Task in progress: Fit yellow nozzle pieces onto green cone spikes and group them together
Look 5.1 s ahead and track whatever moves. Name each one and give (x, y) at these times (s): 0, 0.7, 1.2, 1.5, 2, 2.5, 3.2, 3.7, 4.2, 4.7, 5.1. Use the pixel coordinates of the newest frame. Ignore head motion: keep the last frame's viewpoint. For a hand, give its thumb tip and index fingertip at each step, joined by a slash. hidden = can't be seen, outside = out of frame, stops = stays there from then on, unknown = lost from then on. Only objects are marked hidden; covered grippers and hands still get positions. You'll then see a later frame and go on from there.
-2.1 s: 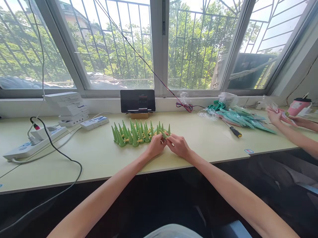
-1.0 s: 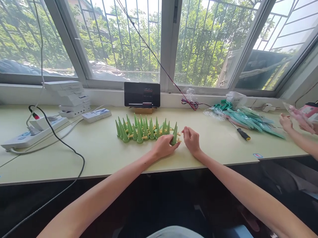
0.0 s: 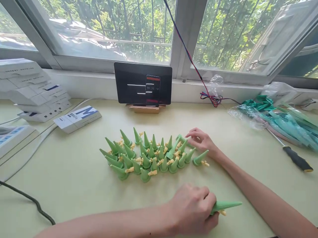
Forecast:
green cone spike with yellow fitting: (223, 207) (216, 203) (217, 203) (217, 203) (213, 194) (196, 188) (194, 192) stops
left hand: (215, 213)/(207, 208) (214, 205)/(206, 204) (208, 197)/(204, 206) (219, 207)/(206, 204) (212, 203)/(206, 199) (204, 198)/(198, 166) (210, 183)/(193, 170) (208, 184)/(205, 180) (208, 178)/(208, 169) (206, 175)/(205, 170) (206, 174)/(203, 170)
right hand: (188, 141)/(185, 139) (182, 144)/(179, 147) (181, 145)/(178, 151) (179, 145)/(177, 149) (181, 142)/(179, 144) (211, 135)/(207, 135) (214, 135)/(207, 136) (221, 144)/(215, 145) (218, 168)/(213, 164) (215, 173)/(208, 169) (215, 170)/(207, 171)

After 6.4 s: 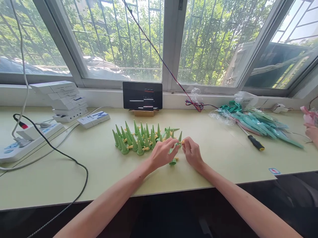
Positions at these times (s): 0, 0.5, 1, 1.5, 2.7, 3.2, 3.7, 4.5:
green cone spike with yellow fitting: (172, 162) (172, 158) (171, 158) (172, 155) (171, 143) stops
left hand: (178, 147)/(178, 145) (177, 163)/(174, 154) (175, 164)/(174, 158) (177, 163)/(176, 156) (175, 153)/(175, 142) stops
right hand: (185, 140)/(184, 147) (184, 142)/(182, 146) (181, 144)/(180, 146) (184, 146)/(181, 145) (184, 148)/(181, 147) stops

